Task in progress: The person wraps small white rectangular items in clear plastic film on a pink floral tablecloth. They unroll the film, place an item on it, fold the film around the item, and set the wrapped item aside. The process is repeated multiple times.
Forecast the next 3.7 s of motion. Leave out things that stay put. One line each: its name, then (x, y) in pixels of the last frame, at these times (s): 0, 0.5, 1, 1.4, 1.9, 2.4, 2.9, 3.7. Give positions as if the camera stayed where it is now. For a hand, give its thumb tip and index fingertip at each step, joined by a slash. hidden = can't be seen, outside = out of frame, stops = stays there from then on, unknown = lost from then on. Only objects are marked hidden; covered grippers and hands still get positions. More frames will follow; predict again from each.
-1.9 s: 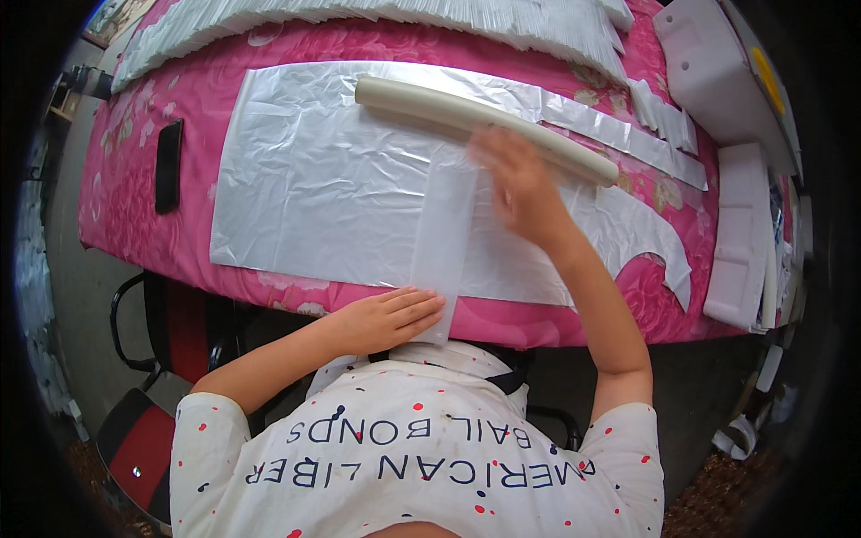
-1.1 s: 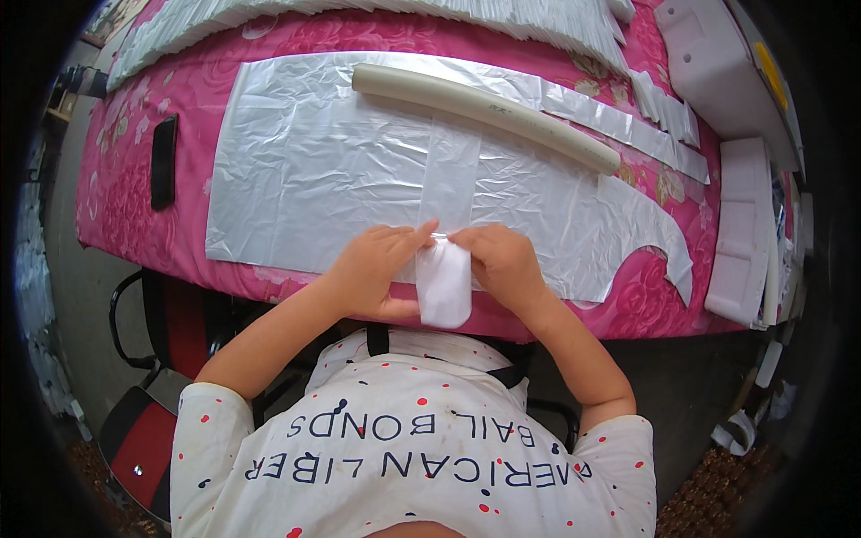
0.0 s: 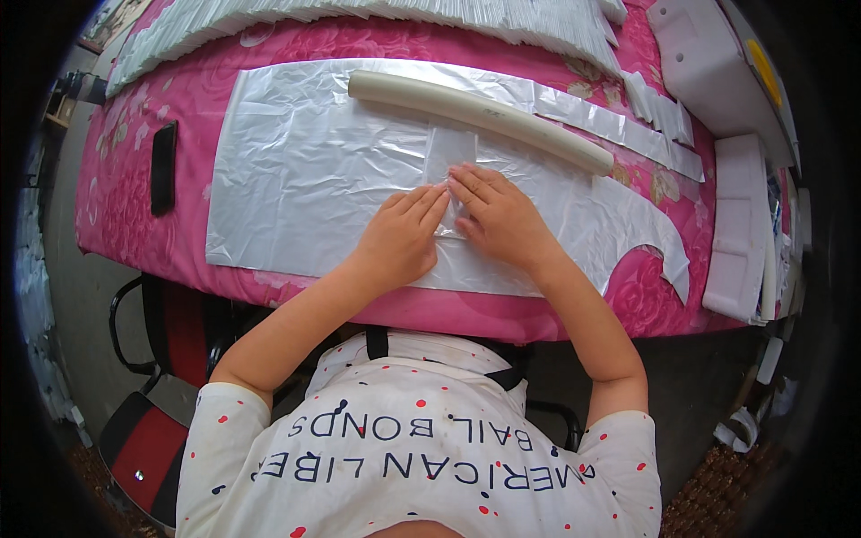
white plastic apron: (451, 186) (439, 233) (441, 210) (441, 201) (450, 202) (388, 296) (457, 256) (694, 124)
left hand: (430, 240)/(446, 194) (404, 275)/(431, 249) (413, 244)/(413, 197) (420, 216)/(396, 156) (471, 250)/(445, 171) (375, 329)/(391, 272) (393, 316)/(400, 255) (405, 290)/(409, 234)
right hand: (468, 219)/(451, 185) (461, 257)/(446, 243) (466, 230)/(463, 223) (457, 211)/(467, 224) (461, 219)/(471, 221) (453, 288)/(458, 270) (475, 258)/(472, 245) (609, 133)/(620, 106)

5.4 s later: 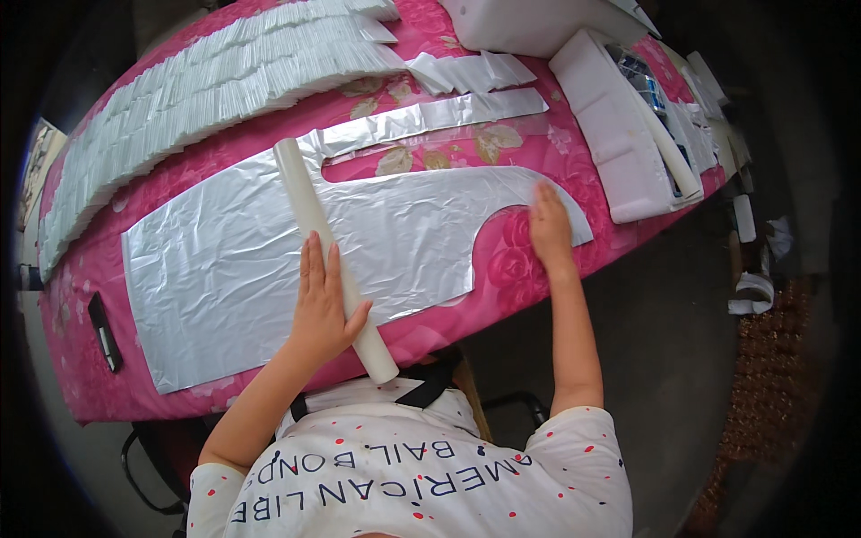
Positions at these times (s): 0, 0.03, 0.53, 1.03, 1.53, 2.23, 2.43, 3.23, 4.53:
left hand: (365, 304)/(333, 243) (366, 304)/(333, 244) (366, 302)/(338, 242) (370, 303)/(343, 243) (320, 284)/(332, 282) (189, 306)/(188, 292) (188, 312)/(189, 299) stops
right hand: (531, 209)/(537, 186) (547, 208)/(552, 188) (563, 210)/(564, 199) (538, 205)/(540, 205) (318, 338)/(311, 301) (526, 451)/(530, 445) (591, 395)/(595, 391) (518, 366)/(521, 361) (721, 265)/(720, 268)

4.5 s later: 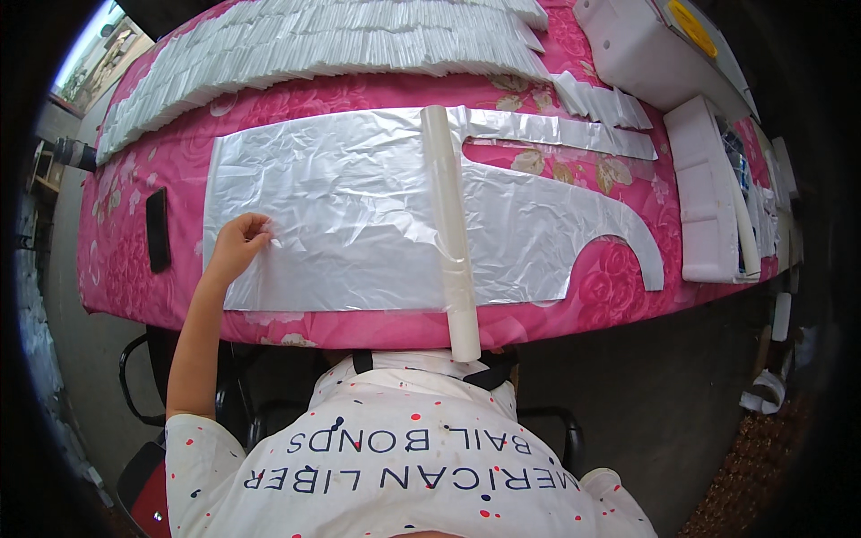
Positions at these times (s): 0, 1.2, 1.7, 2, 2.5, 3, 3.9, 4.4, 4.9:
beige plastic tube: (451, 231) (451, 231) (456, 236) (456, 235) (455, 235) (455, 235) (459, 234) (379, 234) (260, 238)
white plastic apron: (381, 214) (381, 210) (381, 210) (381, 210) (383, 209) (357, 216) (351, 206) (329, 215) (260, 224)
left hand: (266, 235)/(267, 225) (418, 262)/(423, 218) (438, 263)/(436, 217) (438, 265)/(438, 217) (437, 268)/(436, 219) (441, 264)/(437, 218) (408, 137)/(422, 136) (295, 166)/(307, 158) (248, 330)/(234, 312)
right hand: (757, 345)/(756, 348) (517, 337)/(529, 342) (452, 332)/(482, 336) (449, 171)/(470, 199) (570, 105)/(566, 96) (320, 143)/(327, 140) (473, 268)/(467, 229) (314, 323)/(299, 288) (254, 276)/(233, 248)

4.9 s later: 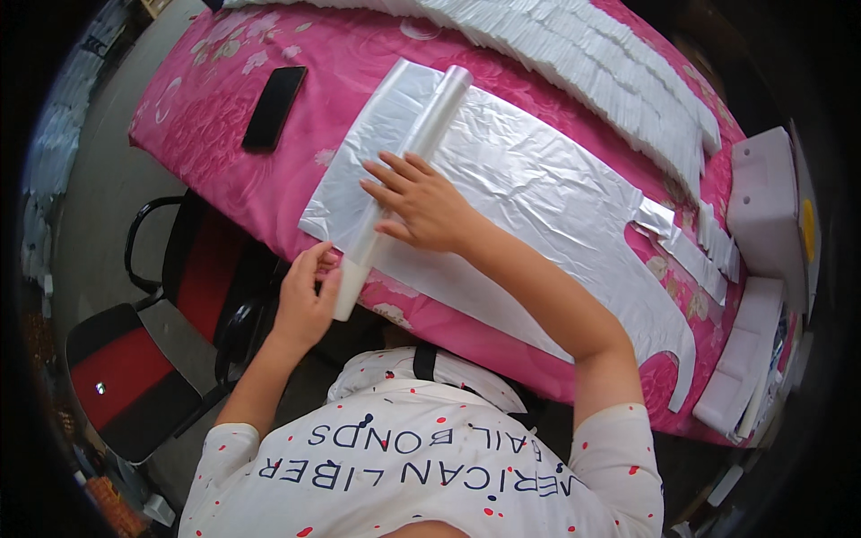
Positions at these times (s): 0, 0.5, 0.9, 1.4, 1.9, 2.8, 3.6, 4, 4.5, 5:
beige plastic tube: (397, 184) (404, 180) (519, 193) (466, 299) (459, 301) (512, 342) (566, 254) (636, 275) (549, 307) (600, 206)
white plastic apron: (397, 168) (414, 154) (526, 179) (465, 282) (467, 288) (553, 271) (535, 257) (538, 261) (530, 270) (526, 278)
left hand: (339, 274)/(329, 244) (342, 316)/(404, 282) (462, 283)/(459, 258) (412, 341)/(424, 364) (403, 339)/(419, 367) (428, 331)/(442, 294) (478, 378)/(509, 327) (483, 386)/(519, 342) (478, 364)/(517, 347) (475, 360)/(513, 352)
right hand: (379, 223)/(367, 180) (403, 135)/(409, 115) (496, 199)/(510, 186) (616, 206)/(609, 199) (568, 232)/(560, 238) (643, 221)/(640, 218) (607, 226)/(632, 202) (632, 294)/(650, 271) (561, 326)/(560, 299) (600, 236)/(605, 204)

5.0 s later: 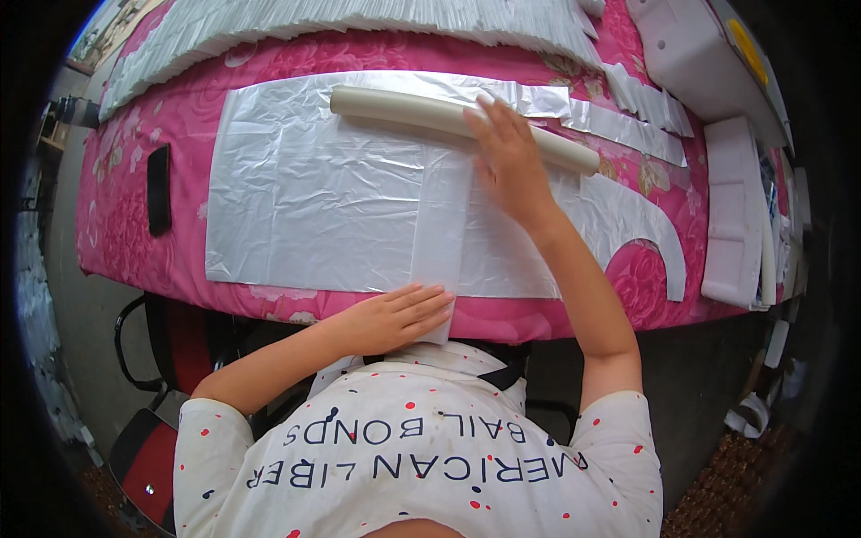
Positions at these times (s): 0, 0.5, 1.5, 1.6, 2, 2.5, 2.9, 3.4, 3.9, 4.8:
white plastic apron: (440, 229) (441, 237) (449, 196) (448, 195) (450, 191) (454, 246) (456, 227) (454, 217) (459, 218) (409, 263)
left hand: (414, 333)/(447, 311) (408, 309)/(437, 272) (444, 273)/(442, 215) (441, 267)/(442, 211) (424, 236)/(443, 202) (421, 284)/(445, 263) (421, 264)/(434, 230) (437, 230)/(420, 168) (483, 264)/(467, 186) (424, 322)/(410, 248)
right hand: (485, 152)/(469, 117) (457, 279)/(444, 259) (457, 228)/(465, 235) (460, 230)/(474, 212) (472, 222)/(458, 197) (470, 279)/(457, 263) (473, 250)/(470, 247) (465, 220)/(475, 241) (468, 230)/(478, 242) (445, 296)/(449, 286)

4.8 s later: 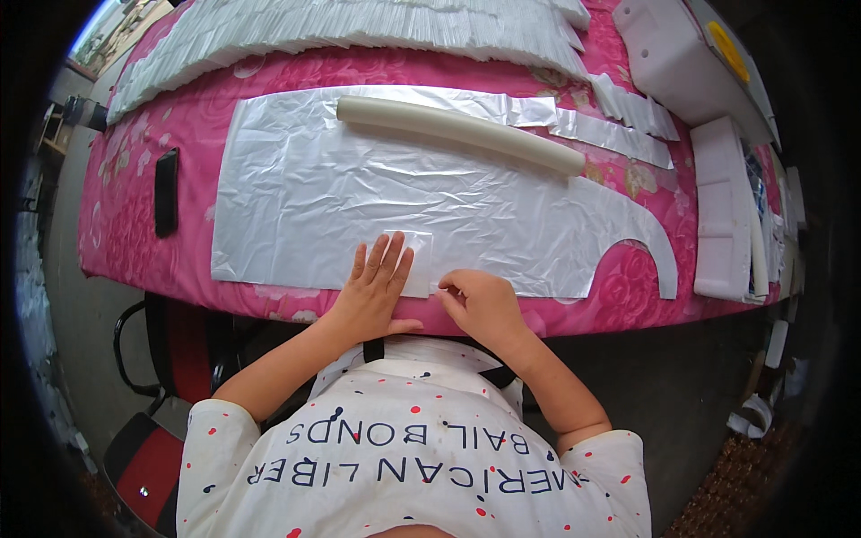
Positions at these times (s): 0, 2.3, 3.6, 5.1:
white plastic apron: (408, 265) (667, 125) hidden hidden
bunch of folded white aprons: (634, 110) (641, 108) (633, 81) (495, 286)
left hand: (422, 323)/(409, 250) (495, 207)/(502, 153) (624, 91)/(614, 90) (470, 310)/(523, 204)
right hand: (442, 295)/(446, 285) (663, 128)/(673, 126) (622, 111)/(635, 88) (526, 311)/(453, 297)

